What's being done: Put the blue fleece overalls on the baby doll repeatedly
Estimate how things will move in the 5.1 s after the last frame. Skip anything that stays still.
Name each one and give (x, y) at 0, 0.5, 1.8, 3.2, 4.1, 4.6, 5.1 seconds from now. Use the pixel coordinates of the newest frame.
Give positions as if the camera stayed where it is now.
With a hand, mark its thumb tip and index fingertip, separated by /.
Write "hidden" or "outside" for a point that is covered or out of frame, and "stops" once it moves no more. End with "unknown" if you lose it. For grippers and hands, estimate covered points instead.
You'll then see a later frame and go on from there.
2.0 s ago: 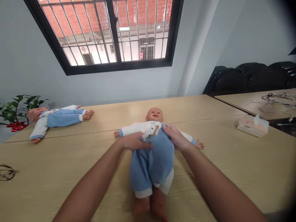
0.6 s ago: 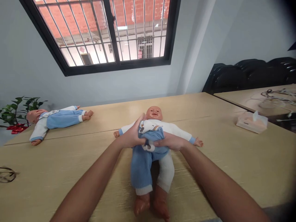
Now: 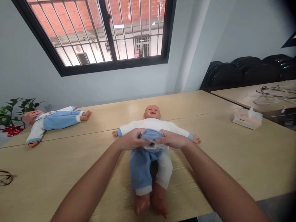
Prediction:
blue fleece overalls: (146, 152) (146, 155) (152, 168) (160, 160) (163, 160) (161, 159) (160, 151)
left hand: (151, 143)/(152, 140) (155, 152)/(152, 154) (155, 175)/(156, 178) (166, 156)/(167, 152) (163, 153)/(167, 146) (158, 152)/(159, 144) (161, 152)/(160, 142)

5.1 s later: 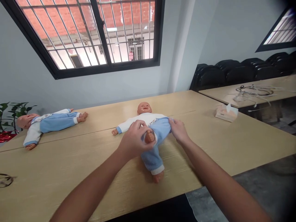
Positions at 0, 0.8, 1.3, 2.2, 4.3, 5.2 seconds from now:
baby doll in white bodysuit: (147, 131) (152, 131) (154, 132) (154, 132) (161, 137) (147, 140)
blue fleece overalls: (154, 142) (158, 138) (160, 140) (159, 140) (161, 141) (144, 146)
left hand: (154, 141)/(152, 133) (173, 156)/(162, 149) (168, 154)/(174, 148) (136, 124)/(133, 123) (144, 132)/(145, 137) (144, 176)/(136, 160)
right hand: (168, 117)/(165, 123) (174, 146)/(174, 148) (186, 160)/(187, 153) (194, 163)/(194, 157) (156, 183)/(163, 178) (156, 150)/(153, 148)

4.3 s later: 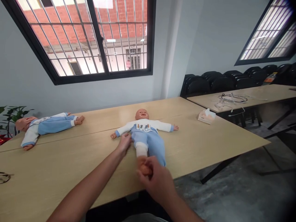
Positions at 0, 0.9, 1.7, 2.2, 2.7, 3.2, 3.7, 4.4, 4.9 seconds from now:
baby doll in white bodysuit: (145, 133) (135, 138) (135, 139) (134, 141) (134, 139) (135, 141) (136, 142) (140, 145) (140, 146)
blue fleece overalls: (149, 139) (134, 144) (132, 143) (133, 140) (134, 140) (135, 140) (136, 143) (139, 150) (140, 151)
left hand: (134, 131)/(135, 136) (132, 167)/(126, 154) (111, 171)/(117, 171) (109, 154)/(119, 150) (109, 148)/(120, 146) (109, 150)/(119, 149) (108, 155)/(118, 155) (145, 197)/(144, 177) (128, 189)/(127, 178)
right hand: (139, 168)/(145, 165) (143, 146)/(142, 145) (148, 137)/(150, 135) (133, 150)/(135, 145) unknown

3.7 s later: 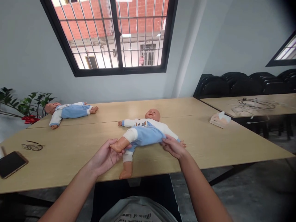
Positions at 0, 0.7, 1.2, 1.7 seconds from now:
baby doll in white bodysuit: (144, 133) (148, 137) stops
blue fleece overalls: (143, 135) (147, 140) stops
left hand: (119, 140)/(128, 142) (148, 179)/(149, 164) (133, 171)/(133, 163) (136, 159)/(152, 169)
right hand: (162, 140)/(162, 139) (151, 160)/(148, 154) (149, 162)/(150, 156) (153, 156)/(152, 150)

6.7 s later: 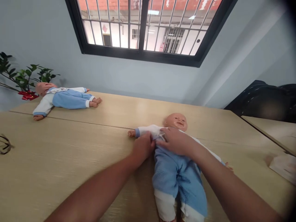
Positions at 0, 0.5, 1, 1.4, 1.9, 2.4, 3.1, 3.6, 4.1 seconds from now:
baby doll in white bodysuit: (176, 158) (174, 157) (174, 163) (179, 165) (181, 163) (185, 169) (180, 168) stops
blue fleece overalls: (177, 168) (176, 167) (179, 176) (182, 179) (184, 177) (188, 180) (183, 182) stops
left hand: (152, 140)/(150, 139) (153, 142)/(153, 141) (153, 142)/(152, 140) (160, 146)/(158, 142) (155, 140)/(160, 142) (162, 143)/(165, 148) (156, 138)/(154, 135) (153, 140)/(155, 137) (156, 138)/(149, 137)
right hand: (158, 137)/(158, 130) (149, 133)/(144, 131) (159, 127)/(160, 114) (170, 129)/(175, 108) (176, 130)/(170, 115) (174, 142)/(163, 138) (161, 140)/(159, 144) (162, 134)/(162, 141) (161, 136)/(162, 141)

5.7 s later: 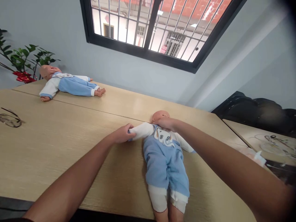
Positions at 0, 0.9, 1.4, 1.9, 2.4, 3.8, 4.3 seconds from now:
baby doll in white bodysuit: (163, 149) (160, 153) (158, 152) (158, 150) (169, 151) (164, 150) (167, 151)
blue fleece overalls: (165, 158) (167, 162) (168, 163) (166, 162) (172, 161) (165, 161) (169, 161)
left hand: (135, 134)/(135, 130) (170, 136)/(168, 134) (178, 134)/(179, 134) (168, 132)/(171, 132) (173, 129)/(176, 130) (178, 139)/(177, 137) (177, 144)/(179, 144)
right hand: (152, 124)/(159, 125) (192, 150)/(193, 142) (196, 149)/(204, 140) (193, 136)/(195, 131) (179, 138)/(173, 137) (180, 132)/(180, 136) (180, 136)/(181, 141)

